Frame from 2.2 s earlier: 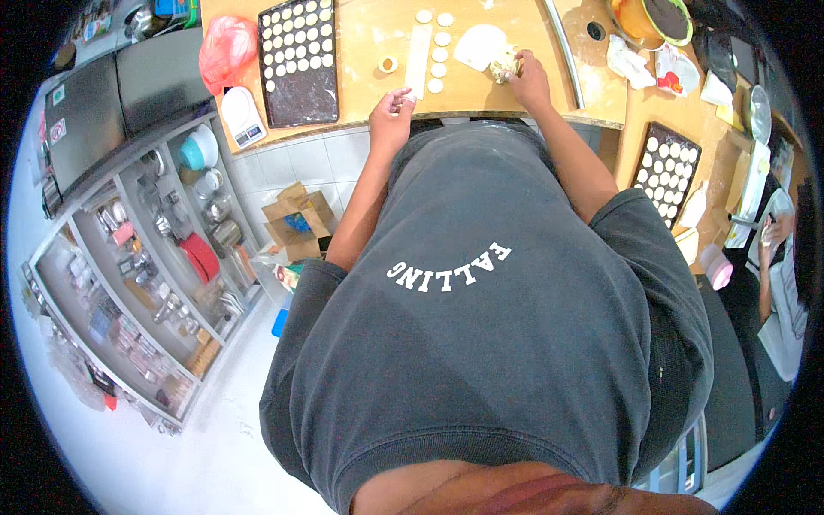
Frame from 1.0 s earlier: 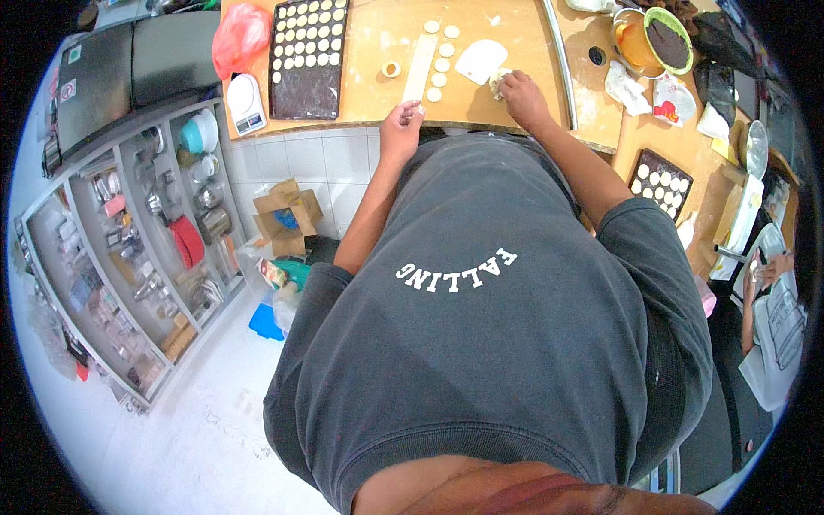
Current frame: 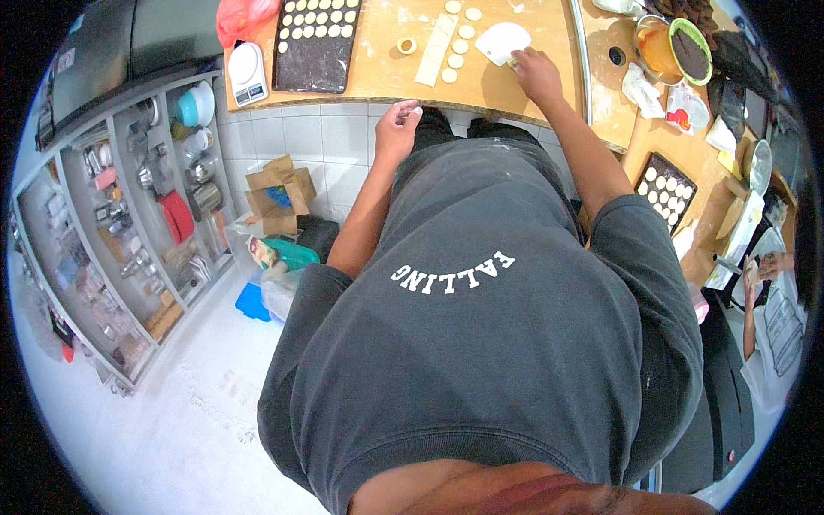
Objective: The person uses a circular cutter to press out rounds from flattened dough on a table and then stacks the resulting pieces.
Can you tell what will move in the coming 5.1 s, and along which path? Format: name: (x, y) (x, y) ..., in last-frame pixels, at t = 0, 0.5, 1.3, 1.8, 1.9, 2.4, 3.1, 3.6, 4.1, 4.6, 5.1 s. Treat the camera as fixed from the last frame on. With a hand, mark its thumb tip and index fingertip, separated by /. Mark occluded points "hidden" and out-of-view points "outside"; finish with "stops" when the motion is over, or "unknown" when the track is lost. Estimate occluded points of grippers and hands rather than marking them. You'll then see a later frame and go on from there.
lump of dough: (519, 63) (545, 89) hidden hidden hidden (542, 86) (611, 45) (562, 60) (586, 62) (544, 83) (534, 81)
left hand: (418, 111)/(416, 103) (426, 114)/(424, 108) (418, 116)/(417, 110) (417, 103)/(413, 98) (418, 101)/(415, 97) (409, 98)/(407, 94) (417, 89)/(416, 82) (419, 86)/(417, 80) (421, 89)/(418, 85) (430, 90)/(415, 83) (434, 89)/(420, 81)
right hand: (521, 66)/(514, 56) (545, 98)/(547, 77) (524, 76)/(543, 54) (519, 73)/(541, 49) (527, 69)/(545, 50) (528, 104)/(533, 74) (614, 27)/(607, 15) (571, 40)/(556, 35) (592, 39)/(582, 26) (533, 64)/(540, 72) (543, 83)/(551, 73)

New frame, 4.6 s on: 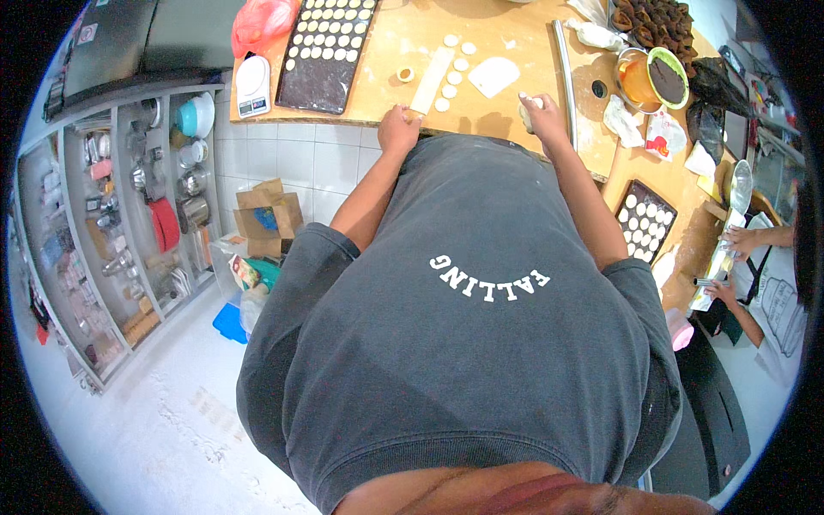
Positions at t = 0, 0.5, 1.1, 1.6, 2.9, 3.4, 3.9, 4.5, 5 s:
left hand: (422, 120)/(410, 112) (426, 119)/(414, 110) (426, 113)/(420, 112) (427, 117)/(422, 111) (420, 107)/(431, 89) (426, 110)/(433, 89) (417, 113)/(421, 110) stops
right hand: (520, 96)/(526, 104) (529, 116)/(536, 107) (525, 127)/(529, 122) (510, 125)/(521, 121) (458, 152)/(467, 156) (458, 152)/(466, 155) (455, 145)/(462, 148) (461, 147)/(468, 150) (463, 148)/(471, 151)

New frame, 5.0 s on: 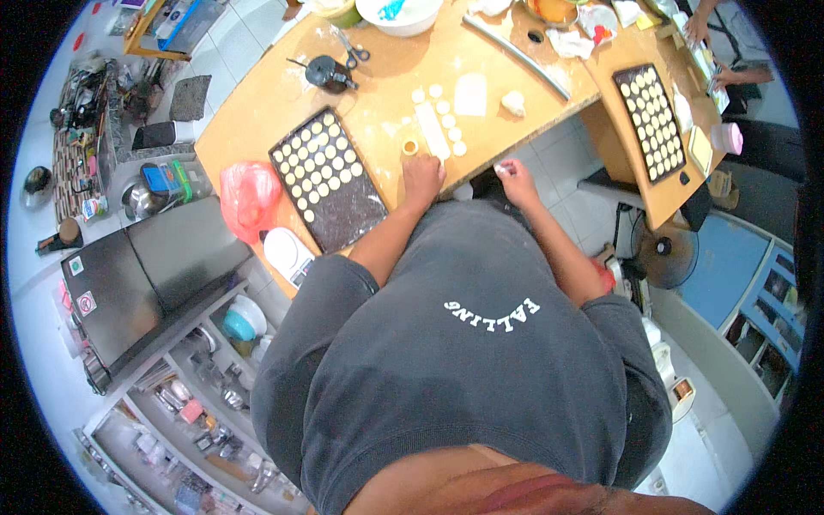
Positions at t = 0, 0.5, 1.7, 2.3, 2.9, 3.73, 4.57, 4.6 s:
left hand: (444, 169)/(435, 170) (444, 169)/(435, 165) (440, 173)/(434, 165) (435, 163)/(431, 158) (434, 140)/(429, 137) (425, 154)/(422, 153) (431, 158)/(420, 163) (431, 157)/(420, 163)
right hand: (496, 168)/(502, 166) (499, 176)/(504, 173) (496, 177)/(502, 175) (498, 178)/(505, 175) (490, 151)/(494, 149) (454, 137)/(452, 131) (457, 129)/(456, 125) (456, 129)/(455, 125)

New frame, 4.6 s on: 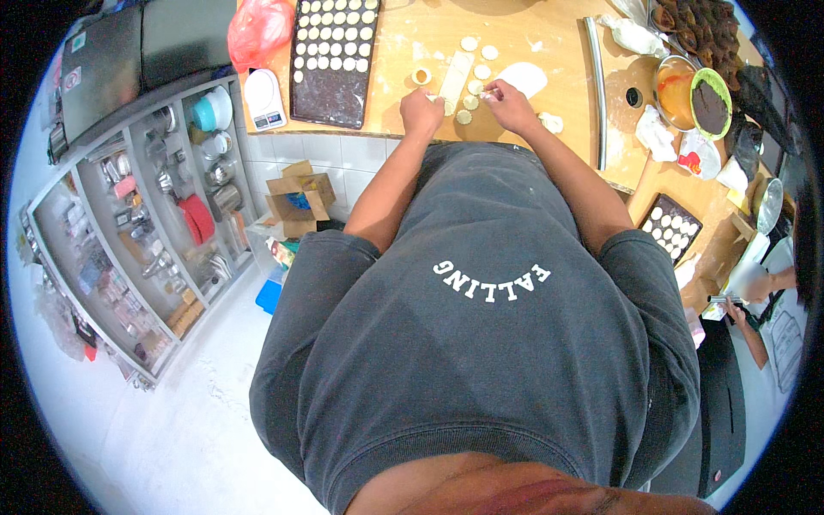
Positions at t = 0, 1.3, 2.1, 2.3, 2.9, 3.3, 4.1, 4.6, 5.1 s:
right hand: (484, 96)/(488, 90) (468, 102)/(473, 99) (448, 105)/(456, 100) (451, 103)/(457, 100) (467, 118)/(472, 115) (456, 116)/(466, 109) (461, 106)/(466, 110) stops

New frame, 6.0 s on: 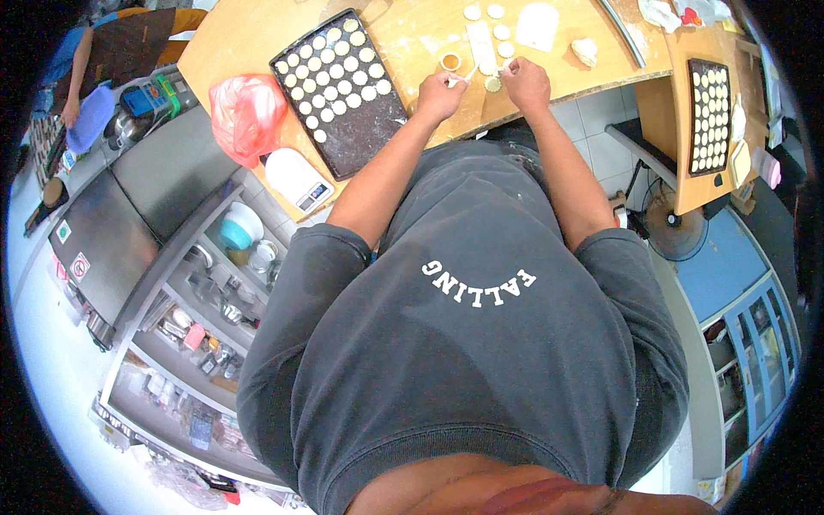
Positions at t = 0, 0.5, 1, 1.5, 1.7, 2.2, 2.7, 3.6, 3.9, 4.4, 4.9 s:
white plastic dough scraper: (537, 27) (537, 27) (537, 27) (535, 20) (534, 19) (530, 18) (524, 28) (522, 13) (480, 6) outside (529, 3)
left hand: (467, 85)/(459, 84) (466, 83)/(458, 82) (464, 80)/(457, 81) (470, 83)/(461, 84) (466, 86)/(458, 89) (459, 90)/(448, 87) (471, 68)/(467, 71) (472, 68)/(451, 61) (471, 52)/(459, 51) (464, 37)/(460, 33) (465, 33)/(459, 35)
right hand: (504, 71)/(511, 74) (544, 48)/(557, 42) (528, 28)/(556, 8) (524, 26)/(555, 4) (523, 24)/(554, 2) (519, 30)/(550, 13) (529, 29)/(527, 15) (525, 11)/outside (487, 3)/outside outside outside

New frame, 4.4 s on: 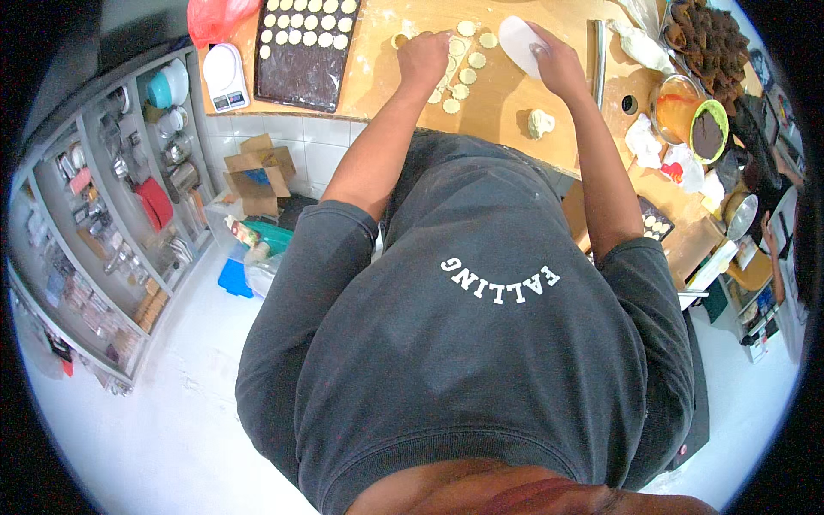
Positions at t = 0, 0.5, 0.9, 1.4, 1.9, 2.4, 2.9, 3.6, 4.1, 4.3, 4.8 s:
white plastic dough scraper: (523, 46) (526, 55) (525, 64) (535, 61) stops
left hand: (447, 42)/(448, 36) (451, 39)/(444, 38) (451, 42)/(442, 39) (446, 59)/(439, 52) (443, 62)/(439, 55) (440, 68)/(436, 61) (443, 55)/(438, 39) (459, 62)/(459, 54) (447, 62)/(445, 55) (444, 69)/(441, 64) (429, 70)/(425, 62)
right hand: (535, 47)/(529, 25) (538, 57)/(536, 36) (536, 64)/(535, 43) (546, 63)/(551, 48) (470, 57)/(471, 47) (460, 74)/(462, 68) (466, 66)/(467, 58) (473, 55)/(477, 52) (471, 58)/(475, 55) (467, 64)/(469, 60) (448, 75)/(452, 66)

